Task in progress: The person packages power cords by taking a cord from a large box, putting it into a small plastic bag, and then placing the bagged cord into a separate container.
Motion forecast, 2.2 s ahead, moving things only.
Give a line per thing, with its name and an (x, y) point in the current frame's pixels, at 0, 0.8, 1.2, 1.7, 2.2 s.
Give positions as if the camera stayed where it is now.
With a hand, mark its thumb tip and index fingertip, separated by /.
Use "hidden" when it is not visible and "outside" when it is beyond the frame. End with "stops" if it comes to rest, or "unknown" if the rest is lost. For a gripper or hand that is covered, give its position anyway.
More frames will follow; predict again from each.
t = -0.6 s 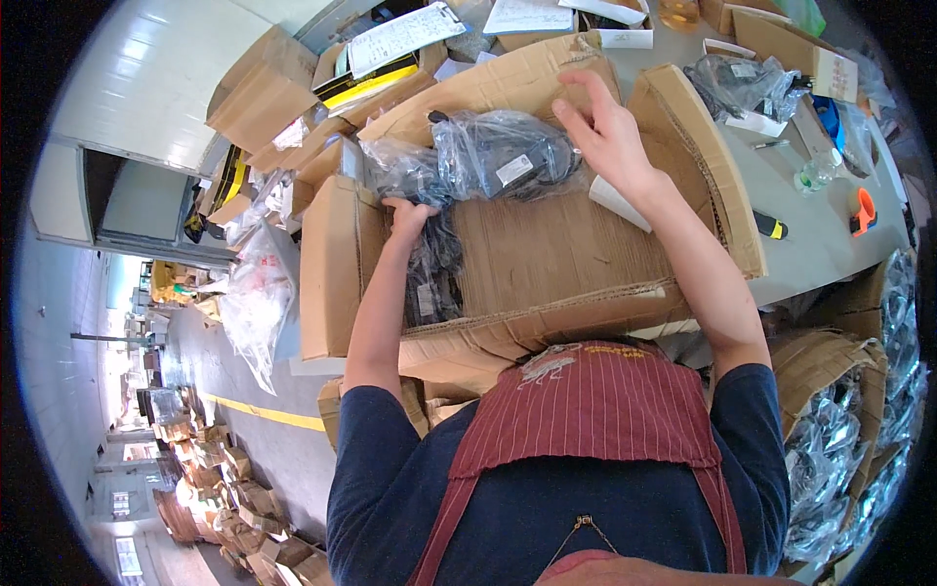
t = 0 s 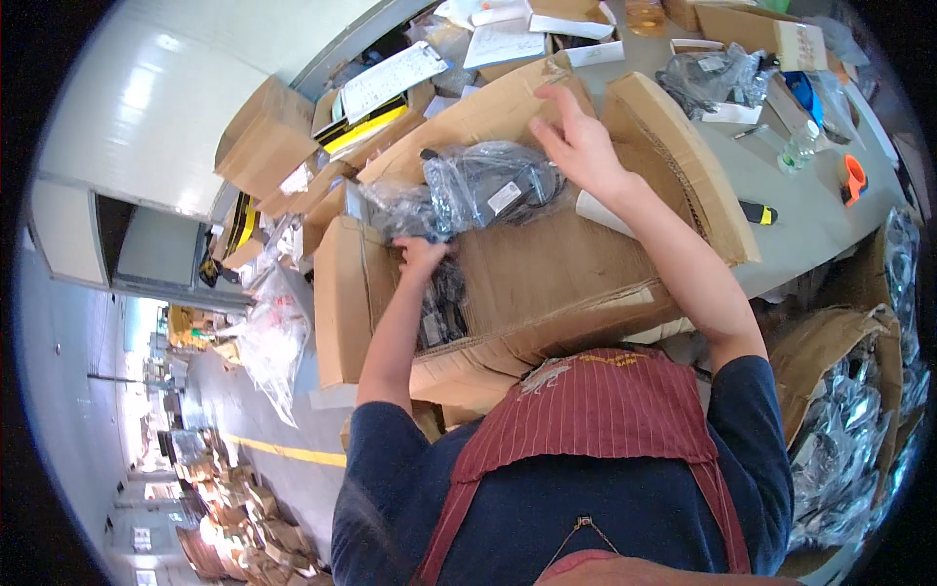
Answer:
black power cord in clear plastic bag: (408, 223) (348, 231) (456, 190) (470, 190) (484, 195)
left hand: (450, 246)/(395, 236) (335, 212)/(339, 203) (429, 192)/(430, 146) (428, 183)/(440, 164) (448, 179)/(458, 166)
right hand: (544, 123)/(554, 97) (531, 131)/(539, 104) (550, 120)/(546, 115) (538, 207)/(502, 149) (524, 244)/(492, 213)

